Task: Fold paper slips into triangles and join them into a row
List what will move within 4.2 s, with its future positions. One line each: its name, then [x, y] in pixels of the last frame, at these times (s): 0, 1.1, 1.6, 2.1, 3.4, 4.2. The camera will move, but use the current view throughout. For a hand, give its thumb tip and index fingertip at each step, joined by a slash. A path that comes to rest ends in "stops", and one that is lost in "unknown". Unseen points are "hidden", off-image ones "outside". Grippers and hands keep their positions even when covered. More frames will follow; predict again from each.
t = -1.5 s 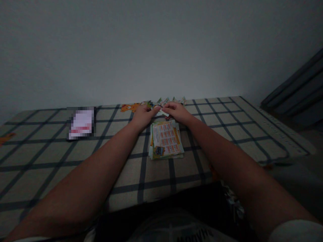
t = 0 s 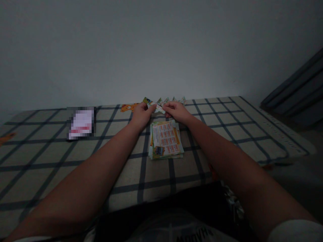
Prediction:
left hand: [157, 106]/[152, 112] [157, 102]/[155, 107] [158, 106]/[153, 103] [160, 107]/[162, 106] [161, 109]/[161, 102] [160, 111]/[160, 101]
right hand: [162, 108]/[163, 111] [161, 106]/[163, 108] [162, 111]/[165, 111] [161, 112]/[161, 110] [161, 110]/[163, 106] [164, 110]/[161, 105]

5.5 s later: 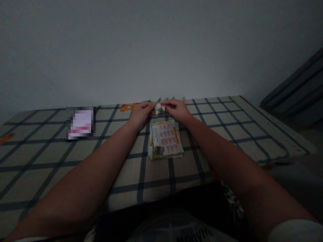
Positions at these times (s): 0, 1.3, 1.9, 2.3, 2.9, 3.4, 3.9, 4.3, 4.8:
small folded printed paper slip: [159, 108] [161, 106] [160, 108] [161, 104] [160, 104] [160, 103] [160, 102] [161, 103] [158, 107]
left hand: [157, 103]/[157, 107] [160, 107]/[159, 107] [157, 105]/[156, 105] [161, 108]/[159, 112] [160, 108]/[159, 112] [160, 108]/[158, 112] [161, 108]/[157, 113] [162, 110]/[158, 115] [160, 107]/[159, 108]
right hand: [165, 107]/[160, 106] [162, 109]/[163, 112] [161, 112]/[163, 114] [162, 107]/[163, 108] [161, 109]/[162, 111] [161, 107]/[163, 105] [162, 106]/[166, 109] [163, 104]/[165, 109] [161, 109]/[162, 103]

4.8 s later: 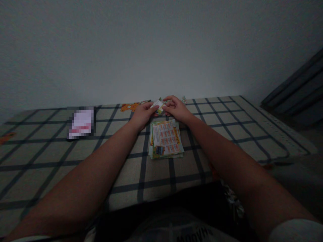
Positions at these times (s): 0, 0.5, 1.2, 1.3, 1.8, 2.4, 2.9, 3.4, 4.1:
left hand: [160, 107]/[160, 108] [160, 108]/[158, 100] [160, 105]/[159, 102] [159, 104]/[159, 104] [157, 104]/[157, 108] [157, 103]/[157, 104] [162, 108]/[162, 108] [161, 109]/[158, 112] [161, 108]/[156, 111]
right hand: [162, 108]/[162, 103] [159, 114]/[157, 110] [162, 103]/[162, 105] [163, 103]/[162, 104] [161, 103]/[162, 105] [164, 102]/[164, 104] [161, 108]/[163, 107] stops

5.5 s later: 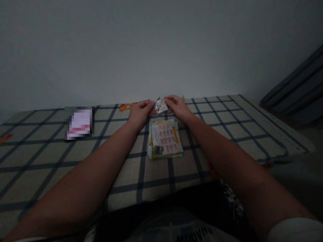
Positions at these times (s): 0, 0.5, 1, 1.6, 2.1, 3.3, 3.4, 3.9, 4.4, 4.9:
left hand: [156, 103]/[154, 105] [159, 106]/[156, 109] [160, 107]/[156, 112] [159, 108]/[157, 114] [157, 105]/[154, 112] [155, 104]/[152, 111] [157, 106]/[153, 111] [159, 106]/[158, 108] [158, 108]/[158, 101] [159, 108]/[158, 106]
right hand: [163, 100]/[163, 102] [160, 106]/[163, 110] [160, 106]/[162, 109] [160, 110]/[165, 114] [159, 109]/[163, 114] [160, 106]/[163, 112] [160, 107]/[163, 112] [162, 105]/[162, 104] stops

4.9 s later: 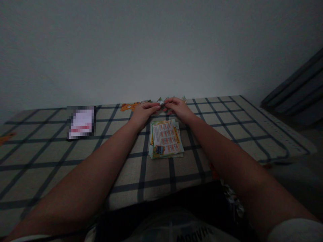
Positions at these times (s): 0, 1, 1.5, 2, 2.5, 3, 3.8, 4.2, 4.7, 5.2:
small folded printed paper slip: [161, 104] [161, 105] [161, 108] [163, 111] [161, 107] [163, 108] [161, 105] [160, 104] [160, 102] [163, 107]
left hand: [160, 108]/[159, 106] [161, 106]/[159, 105] [161, 111]/[161, 103] [162, 110]/[161, 111] [160, 107]/[158, 111] [160, 109]/[159, 115] [160, 108]/[157, 112] [158, 106]/[154, 113] [160, 105]/[158, 109] [162, 110]/[160, 114]
right hand: [165, 105]/[165, 104] [163, 104]/[163, 105] [162, 108]/[160, 104] [162, 106]/[162, 101] [161, 106]/[165, 111] [163, 106]/[166, 112] [162, 106]/[165, 111] [160, 105]/[165, 112] [162, 104]/[167, 111] [162, 102]/[165, 108]

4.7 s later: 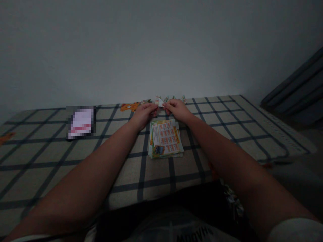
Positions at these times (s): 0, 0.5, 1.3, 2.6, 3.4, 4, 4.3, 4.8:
small folded printed paper slip: [159, 102] [163, 106] [165, 110] [162, 106] [160, 105] [160, 106] stops
left hand: [160, 105]/[158, 109] [162, 109]/[160, 114] [164, 112]/[164, 115] [160, 107]/[159, 111] [159, 108]/[155, 109] [158, 105]/[157, 103] [159, 109]/[161, 110] [161, 111]/[162, 110]
right hand: [162, 104]/[166, 111] [162, 102]/[165, 108] [161, 103]/[165, 107] [162, 107]/[166, 109] [161, 109]/[162, 109] stops

